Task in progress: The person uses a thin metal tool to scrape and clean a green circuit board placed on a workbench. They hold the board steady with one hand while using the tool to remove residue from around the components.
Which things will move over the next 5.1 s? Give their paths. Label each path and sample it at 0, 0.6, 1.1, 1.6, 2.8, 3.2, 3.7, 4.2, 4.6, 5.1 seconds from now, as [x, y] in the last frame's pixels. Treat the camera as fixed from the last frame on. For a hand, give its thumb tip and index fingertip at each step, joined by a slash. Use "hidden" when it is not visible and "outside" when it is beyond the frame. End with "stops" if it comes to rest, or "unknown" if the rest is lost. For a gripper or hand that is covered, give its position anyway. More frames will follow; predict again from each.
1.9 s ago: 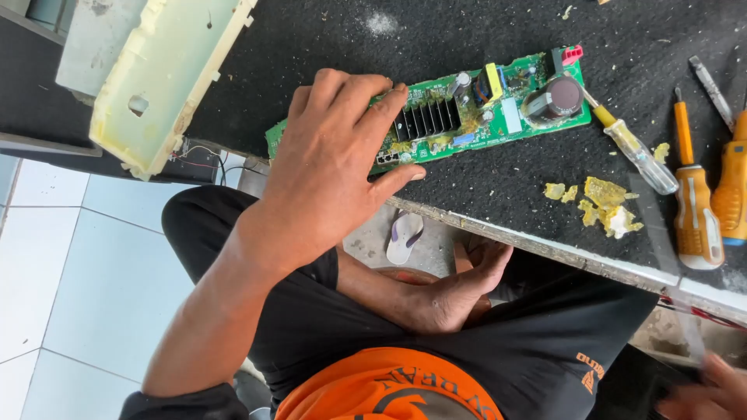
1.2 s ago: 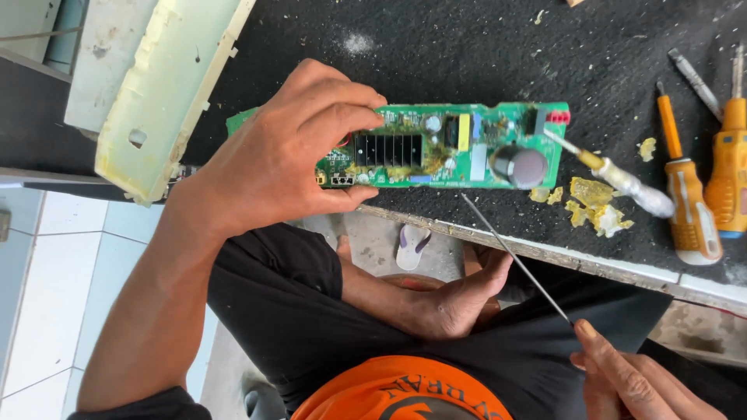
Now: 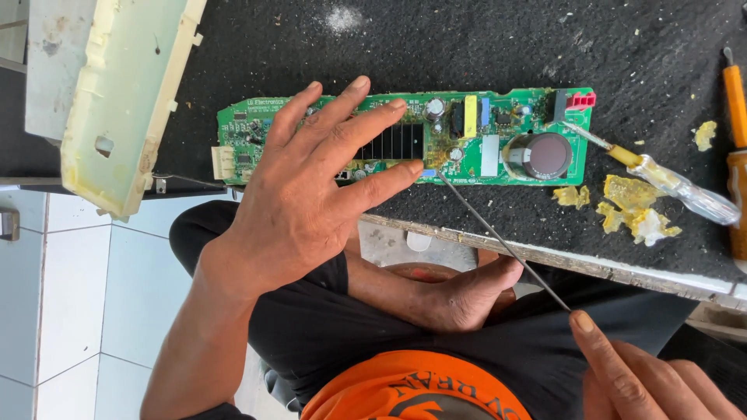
green circuit board: [404, 139] [403, 133] [400, 133] [406, 131] [395, 129] stops
long thin metal scraping tool: [518, 257] [509, 261] [497, 253] [507, 254] [527, 267] [528, 256] [525, 249] [509, 238] [509, 236] [505, 233]
left hand: [367, 158]/[413, 165] [383, 164]/[411, 164] [400, 178]/[411, 140] [376, 154]/[422, 168] [377, 154]/[415, 167] [383, 156]/[415, 168] [379, 154]/[412, 166] [376, 157]/[412, 166] [375, 154]/[412, 166] [364, 146]/[412, 167]
right hand: [614, 352]/[583, 310] [610, 353]/[566, 315] [579, 342]/[546, 306] [599, 336]/[566, 298] [601, 375]/[583, 326] [615, 374]/[585, 307] [614, 342]/[578, 292] [579, 302]/[558, 282] [587, 295]/[562, 278] [553, 298]/[559, 282]

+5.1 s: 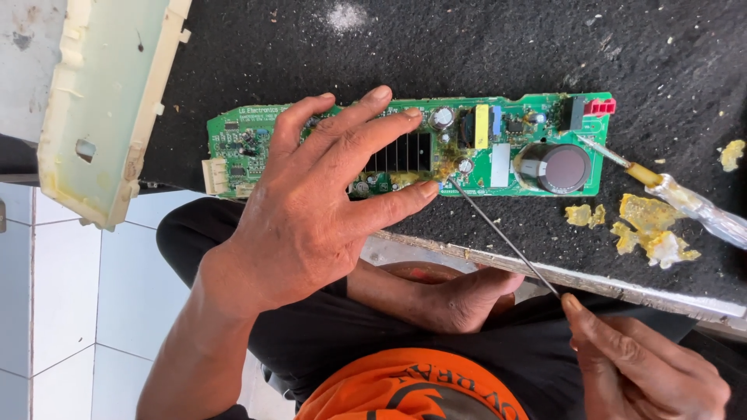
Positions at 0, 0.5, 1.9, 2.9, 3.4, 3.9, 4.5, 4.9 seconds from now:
right hand: [565, 320]/[572, 305] [565, 308]/[569, 301] [590, 308]/[560, 296] [596, 309]/[560, 296] [590, 298]/[560, 297] [590, 311]/[559, 298] [608, 328]/[576, 297] [604, 311]/[589, 299]

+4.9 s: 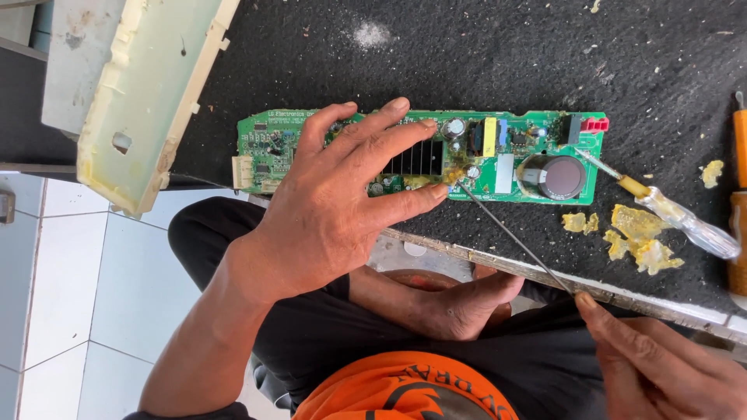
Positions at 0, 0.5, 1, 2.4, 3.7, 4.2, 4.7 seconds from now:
long thin metal scraping tool: [529, 251] [524, 247] [522, 248] [527, 271] [527, 259] [534, 256] [517, 275]
left hand: [396, 180]/[436, 193] [397, 176]/[438, 192] [395, 174]/[438, 193] [388, 167]/[436, 190] [416, 171]/[439, 188] [415, 171]/[439, 187] [397, 166]/[438, 184]
right hand: [598, 313]/[583, 300] [605, 296]/[579, 292] [581, 303]/[575, 299] [612, 365]/[587, 323] [622, 331]/[596, 298] [622, 327]/[598, 284] [591, 363]/[597, 347]

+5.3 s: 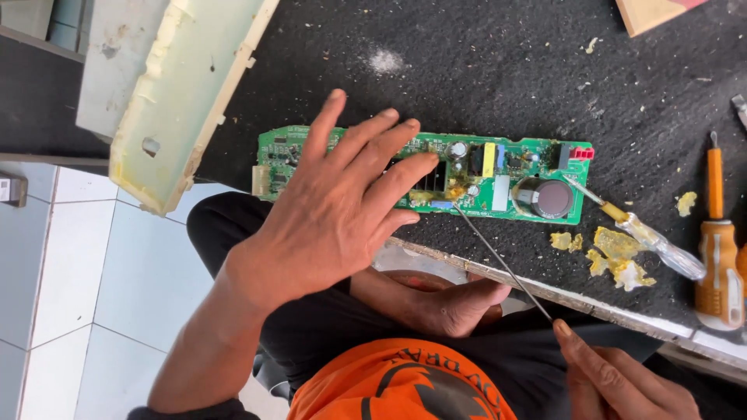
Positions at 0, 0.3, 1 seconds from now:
long thin metal scraping tool: [514, 276] [514, 276] [532, 273]
left hand: [414, 214]/[432, 159] [419, 205]/[431, 158] [424, 216]/[426, 133]
right hand: [584, 340]/[559, 325] [569, 336]/[558, 325] [597, 336]/[591, 314]

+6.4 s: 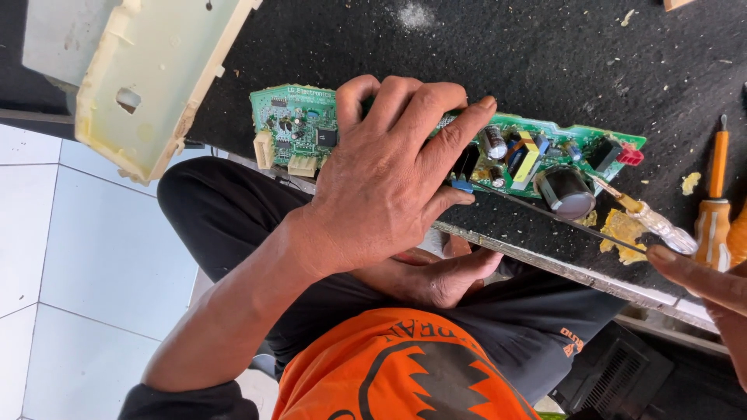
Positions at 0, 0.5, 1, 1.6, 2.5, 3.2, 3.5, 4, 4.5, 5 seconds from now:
long thin metal scraping tool: hidden [575, 224] [568, 224] [553, 232] [533, 246] [537, 245] [534, 242] [523, 252] [522, 243] [521, 239]
left hand: [478, 194]/[487, 105] [477, 196]/[485, 108] [475, 197]/[482, 106] [472, 200]/[483, 106] [471, 200]/[479, 103] [473, 201]/[482, 102] [473, 200]/[481, 101] [476, 198]/[480, 98] [464, 201]/[478, 99] [463, 200]/[481, 100]

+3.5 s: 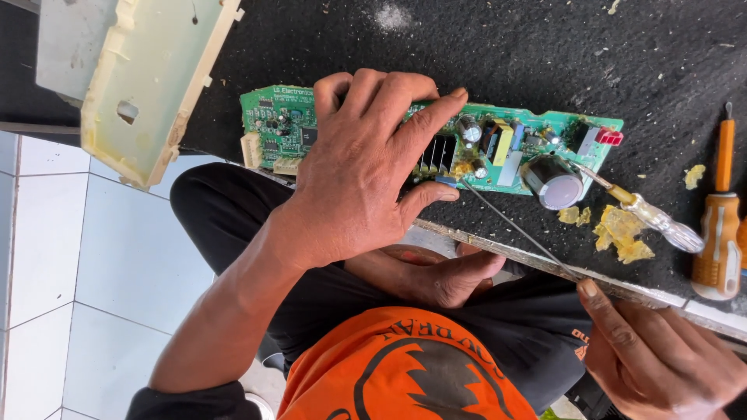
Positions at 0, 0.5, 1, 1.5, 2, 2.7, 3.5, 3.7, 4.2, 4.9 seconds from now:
long thin metal scraping tool: [532, 239] [520, 250] [519, 241] [518, 236] [507, 242] [498, 244] [489, 242] [489, 241] [488, 242] [478, 242]
right hand: [621, 312]/[587, 282] [588, 315]/[562, 293] [579, 298]/[567, 286] [578, 284]/[560, 279] [560, 295]/[543, 286] [551, 305]/[530, 290] [528, 306]/[514, 293] [535, 307]/[515, 292] [527, 303]/[510, 290] [496, 302]/[491, 293]

